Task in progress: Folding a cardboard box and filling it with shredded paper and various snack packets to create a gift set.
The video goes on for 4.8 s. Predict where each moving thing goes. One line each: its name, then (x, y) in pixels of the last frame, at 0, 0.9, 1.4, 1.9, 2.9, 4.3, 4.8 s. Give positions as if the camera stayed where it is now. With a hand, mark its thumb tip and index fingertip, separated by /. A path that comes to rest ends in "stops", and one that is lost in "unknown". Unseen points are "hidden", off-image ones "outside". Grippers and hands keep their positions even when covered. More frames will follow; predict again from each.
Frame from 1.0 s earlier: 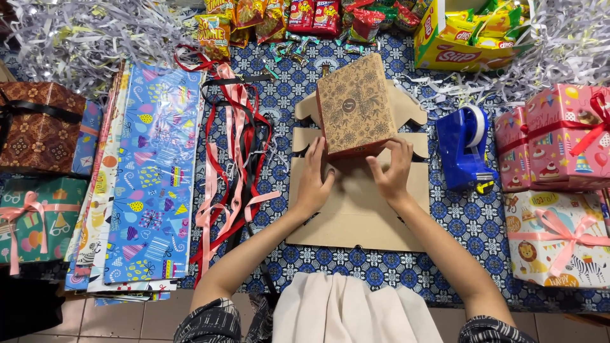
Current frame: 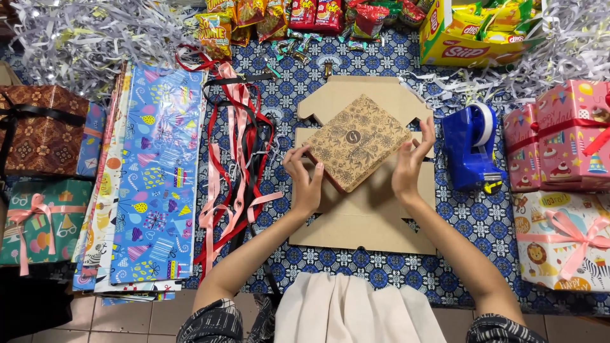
floral-patterned brown cardboard box: (357, 142) (341, 134) (354, 133) (350, 135) (352, 129) stops
left hand: (322, 164)/(309, 148) (308, 159)/(297, 141) (332, 166)/(323, 138) (317, 165)/(316, 145) (321, 162)/(316, 150) (367, 165)/(382, 160) (376, 169)/(384, 159)
right hand: (409, 142)/(422, 121) (388, 162)/(390, 151) (404, 152)/(389, 133) (348, 170)/(355, 153) (341, 160)/(331, 150) (387, 161)/(381, 139) (380, 157)/(376, 140)

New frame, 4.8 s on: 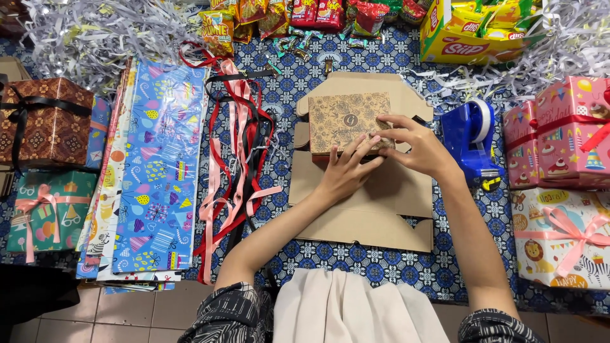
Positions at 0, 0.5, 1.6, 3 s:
floral-patterned brown cardboard box: (350, 124) (349, 122) (350, 124) (406, 88)
left hand: (374, 164)/(382, 155) (375, 165)/(379, 158) (367, 155)/(367, 145) (370, 116)/(383, 102)
right hand: (377, 152)/(373, 135) (380, 146)/(378, 139) (368, 158)/(370, 144) (413, 120)/(427, 101)

